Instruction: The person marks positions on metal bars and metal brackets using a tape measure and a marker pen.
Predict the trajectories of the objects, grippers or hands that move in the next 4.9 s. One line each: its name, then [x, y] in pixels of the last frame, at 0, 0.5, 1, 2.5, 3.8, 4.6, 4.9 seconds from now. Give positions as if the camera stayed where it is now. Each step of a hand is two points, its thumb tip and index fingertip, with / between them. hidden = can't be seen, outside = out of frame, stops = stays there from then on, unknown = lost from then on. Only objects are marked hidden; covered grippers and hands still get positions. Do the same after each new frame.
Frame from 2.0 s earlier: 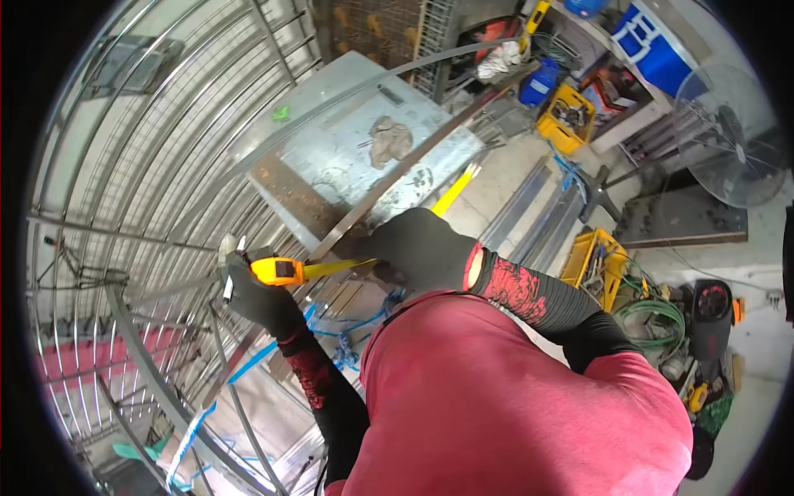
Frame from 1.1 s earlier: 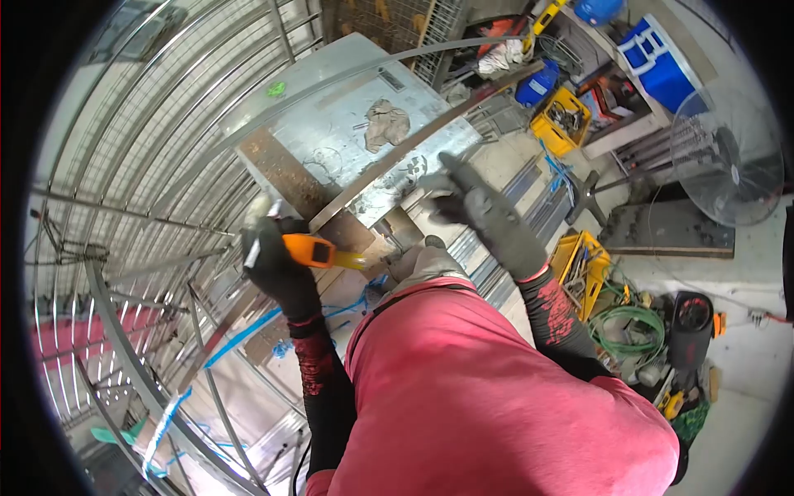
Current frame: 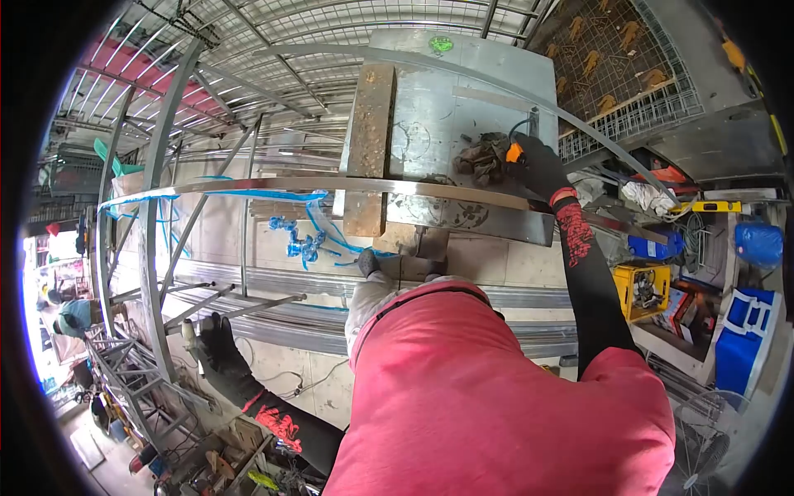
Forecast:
marker pen: [200, 362] hidden hidden [255, 296] [287, 225] [254, 198] [265, 195]
steel try square: [502, 102] [502, 102] [502, 102] [402, 73] [302, 217] stops
left hand: [187, 347]/[188, 317] [194, 267]/[185, 250] [140, 259]/[149, 241] [261, 293]/[258, 277] [295, 231]/[298, 237] [262, 189]/[270, 178] [279, 188]/[283, 179]
right hand: [511, 164]/[517, 136] [468, 135]/[469, 131] [472, 133]/[471, 124] [461, 46]/[462, 25] [325, 192]/[307, 172] stops

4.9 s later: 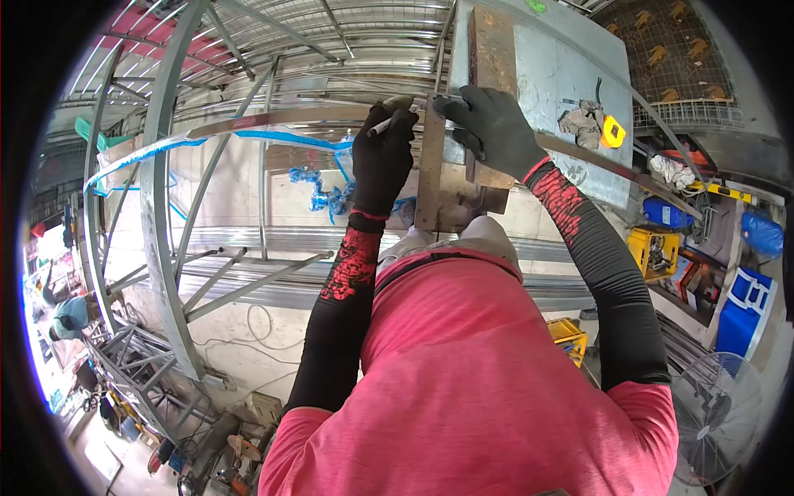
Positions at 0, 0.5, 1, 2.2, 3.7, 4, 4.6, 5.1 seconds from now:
marker pen: [383, 125] [390, 119] [392, 118] [390, 128] [406, 135] [403, 136] [409, 136] [400, 143]
steel try square: [431, 156] [430, 157] [431, 156] [431, 157] [421, 140] [421, 138] stops
left hand: [410, 119]/[414, 108] [416, 114]/[418, 114] [418, 115]/[418, 111] [409, 138]/[416, 128] [418, 138]/[413, 136] [416, 137]/[411, 136] [417, 137]/[412, 132] [410, 143]/[407, 138]
right hand: [461, 130]/[445, 106] [462, 132]/[442, 107] [461, 131]/[442, 109] [460, 131]/[446, 111] [436, 131]/[429, 112] [442, 132]/[425, 110] [435, 133]/[420, 110] [426, 130]/[430, 111]

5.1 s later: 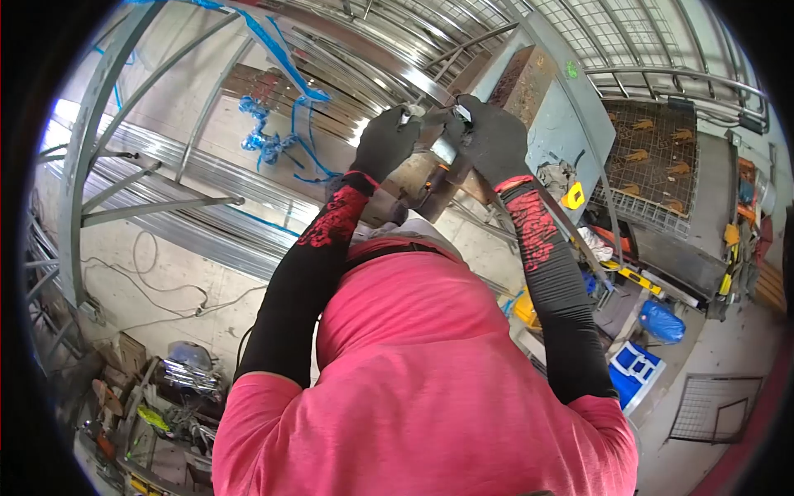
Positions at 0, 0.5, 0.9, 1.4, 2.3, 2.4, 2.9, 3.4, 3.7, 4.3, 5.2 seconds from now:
marker pen: [406, 117] [345, 145] [340, 166] [354, 150] [421, 195] [421, 197] [408, 116] [414, 113] [415, 111] [423, 108] [425, 108]
steel try square: [437, 118] [409, 149] [404, 150] [440, 137] [478, 186] [479, 185] [458, 130] [450, 115] [451, 113] [453, 112] [458, 115]
left hand: [417, 121]/[413, 115] [361, 143]/[365, 145] [353, 165]/[356, 165] [368, 156]/[371, 143] [412, 170]/[434, 154] [414, 172]/[440, 157] [413, 132]/[415, 127] [418, 121]/[420, 114] [422, 122]/[418, 105] [428, 118]/[424, 104] [435, 113]/[444, 112]
right hand: [452, 118]/[462, 104] [448, 121]/[460, 104] [450, 127]/[460, 105] [487, 176]/[492, 157] [533, 194]/[546, 168] [533, 191]/[546, 167] [494, 151]/[507, 142] [470, 128]/[474, 104] [470, 129]/[471, 107] [468, 126]/[472, 109] [478, 136]/[468, 101]

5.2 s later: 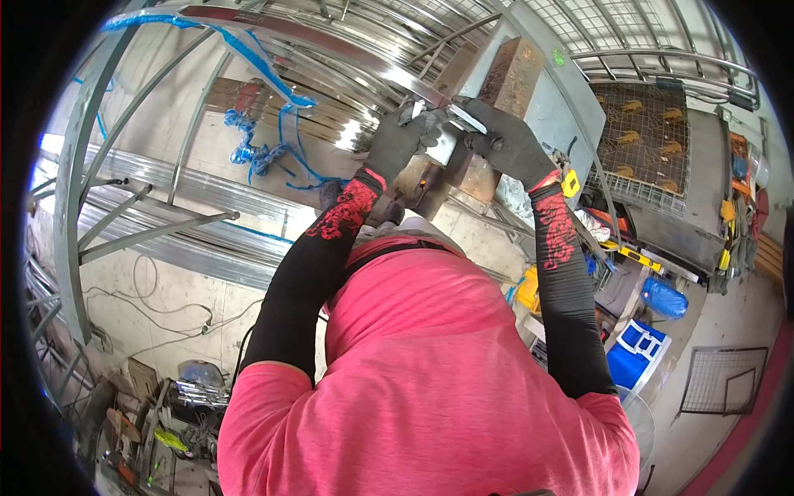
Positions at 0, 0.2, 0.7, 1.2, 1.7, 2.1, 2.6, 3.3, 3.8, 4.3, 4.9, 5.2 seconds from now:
marker pen: [417, 110] [416, 111] [417, 110] [382, 118] [385, 141] [408, 141] [408, 149] [401, 154] [415, 134] [403, 125] [390, 128] [404, 129]
steel try square: [452, 117] [451, 117] [445, 112] [438, 116] [446, 125] [450, 122] [455, 134] [455, 132] [451, 121] [443, 114] stops
left hand: [427, 116]/[436, 113] [427, 117]/[436, 112] [424, 118]/[431, 112] [393, 124]/[401, 117] [397, 140]/[401, 135] [421, 143]/[415, 137] [422, 151]/[418, 143] [410, 157]/[412, 152] [422, 141]/[421, 139] [413, 134]/[414, 126] [405, 124]/[408, 117] [421, 125]/[422, 113]
right hand: [474, 136]/[461, 102] [473, 136]/[459, 99] [445, 126]/[457, 109] [450, 127]/[462, 113] [447, 133]/[461, 106] [446, 128]/[459, 105] [456, 141]/[459, 107] [453, 137]/[463, 109] [445, 127]/[457, 114] [441, 127]/[455, 105] [444, 122]/[456, 106] [446, 120]/[457, 110]

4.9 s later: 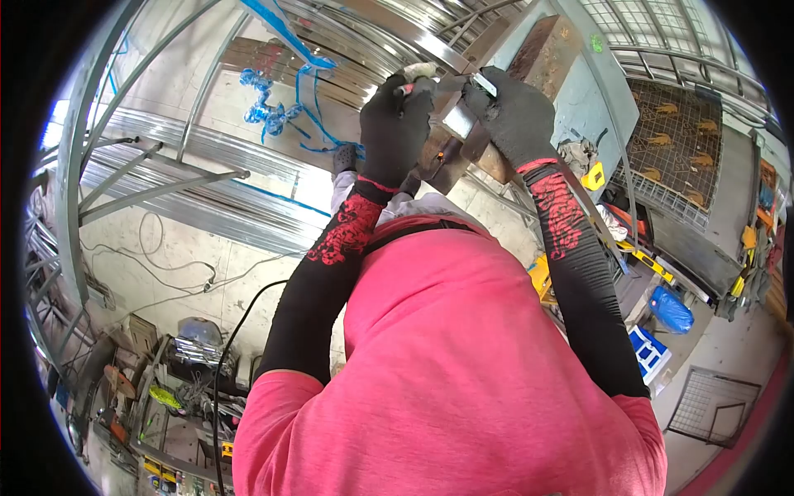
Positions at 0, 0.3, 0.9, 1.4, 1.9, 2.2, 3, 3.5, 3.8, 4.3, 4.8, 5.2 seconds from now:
marker pen: [404, 91] [420, 93] [402, 78] [395, 5] outside [399, 3] [395, 13] [396, 10] [388, 11] [384, 16] [386, 15] [391, 12]
steel try square: [459, 82] [464, 82] [459, 79] [546, 98] [500, 60] [476, 67] [469, 60] [469, 59] stops
long shiny steel bar with peeling blue film: [440, 52] [440, 52] [440, 52] [436, 44] [445, 52] [443, 49] [441, 62] [441, 62] [436, 65] [430, 72] [433, 69] [436, 67]
left hand: [422, 88]/[426, 81] [440, 91]/[442, 78] [432, 63]/[438, 43] [420, 8]/outside [424, 2]/outside [423, 4]/outside [406, 15]/outside [405, 8]/outside [403, 10]/[408, 2] [399, 25]/[407, 9] [396, 11]/[400, 3] [400, 14]/outside
right hand: [467, 91]/[482, 76] [469, 89]/[483, 80] [468, 94]/[485, 83] [581, 120]/[570, 102] [503, 73]/[500, 53] [485, 86]/[479, 61] [485, 91]/[482, 68] stops

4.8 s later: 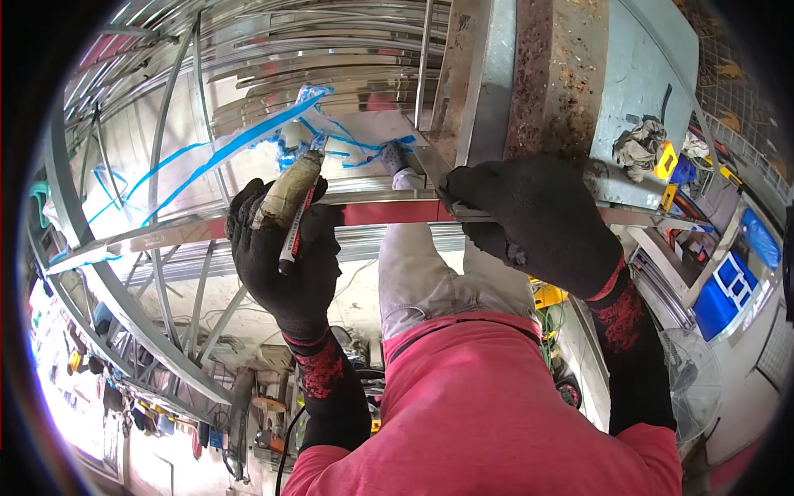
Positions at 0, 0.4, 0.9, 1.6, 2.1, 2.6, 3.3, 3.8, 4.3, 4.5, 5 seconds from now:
marker pen: [296, 229] [296, 230] [312, 140] [316, 142] [318, 141] [361, 122] [404, 128] [355, 125] [280, 140] [283, 141] [320, 173]
steel try square: [434, 167] [433, 167] [434, 166] [433, 167] [433, 168] [434, 169] [450, 200] [439, 183] [591, 159] [619, 152] [685, 271]
left hand: [301, 206]/[296, 172] [309, 209]/[297, 174] [346, 135]/[362, 133] [358, 141]/[361, 134] [358, 140]/[363, 133] [400, 126]/[395, 138] [445, 142]/[419, 165] [413, 139]/[412, 150] [298, 122]/[290, 85] [298, 116]/[288, 79] [334, 165]/[328, 143]
right hand: [475, 220]/[466, 201] [476, 221]/[464, 199] [475, 220]/[468, 199] [474, 225]/[468, 199] [475, 227]/[465, 198] [472, 223]/[458, 195] [472, 220]/[463, 197] [474, 220]/[466, 200] [601, 209]/[592, 162] [627, 240]/[638, 202] [648, 332]/[668, 311]

